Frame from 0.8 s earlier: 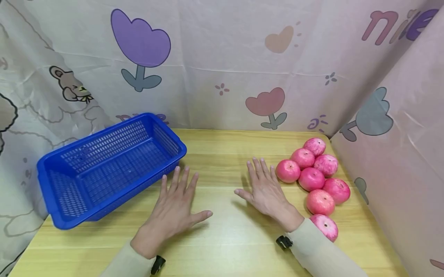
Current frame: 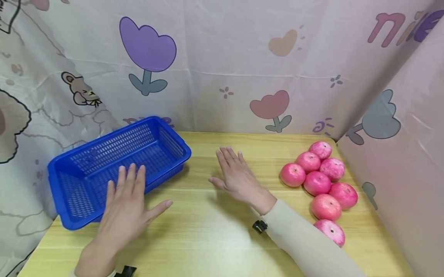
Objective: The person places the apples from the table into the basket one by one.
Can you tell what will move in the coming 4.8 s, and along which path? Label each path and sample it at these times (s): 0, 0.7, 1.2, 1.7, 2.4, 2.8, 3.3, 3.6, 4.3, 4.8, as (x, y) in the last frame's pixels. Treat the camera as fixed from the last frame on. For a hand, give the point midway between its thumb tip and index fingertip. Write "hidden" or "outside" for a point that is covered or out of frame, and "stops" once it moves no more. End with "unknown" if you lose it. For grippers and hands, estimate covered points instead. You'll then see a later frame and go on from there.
blue plastic basket: (120, 172) (120, 172) (118, 168) (127, 165) (149, 162) (160, 161) (169, 162) (177, 161) (196, 159) (207, 159)
left hand: (150, 183) (88, 192) (81, 194) (89, 192) (109, 185) (116, 180) (125, 178) (134, 177) unknown
right hand: (209, 165) (179, 165) (178, 168) (185, 167) (205, 171) (214, 174) (217, 168) (220, 165) (235, 168) (246, 171)

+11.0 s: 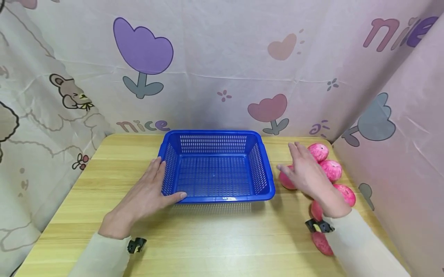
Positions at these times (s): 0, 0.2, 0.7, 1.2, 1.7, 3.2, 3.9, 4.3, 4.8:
pink-red apple: (289, 178) (289, 178) (289, 177) (285, 174) (281, 172) (255, 131) (207, 127) (194, 138) (186, 152)
right hand: (281, 155) (286, 156) (287, 170) (283, 169) (277, 170) (250, 129) (202, 127) (187, 139) (178, 151)

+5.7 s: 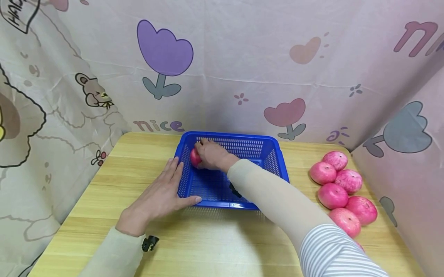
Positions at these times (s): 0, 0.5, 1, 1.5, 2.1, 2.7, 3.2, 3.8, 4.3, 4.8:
right hand: (189, 156) (190, 156) (193, 158) (193, 157) (193, 158) (200, 150) (212, 149) (241, 146) (281, 141) (308, 147)

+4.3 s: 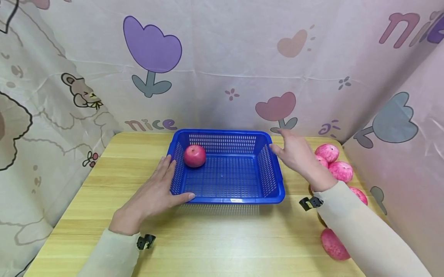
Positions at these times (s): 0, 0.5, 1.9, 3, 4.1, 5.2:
pink-red apple: (319, 162) (319, 162) hidden (299, 164) (299, 161) (280, 139)
right hand: (272, 136) (300, 141) unknown

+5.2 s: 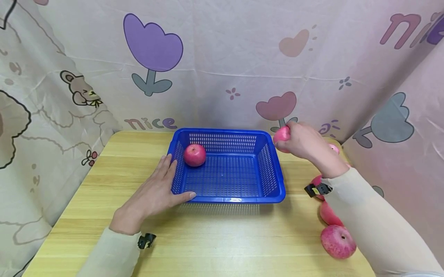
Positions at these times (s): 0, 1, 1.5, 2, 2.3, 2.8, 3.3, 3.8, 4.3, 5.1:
pink-red apple: (283, 138) (229, 140) (221, 150) (220, 156) stops
right hand: (279, 134) (222, 139) (215, 147) (212, 152) stops

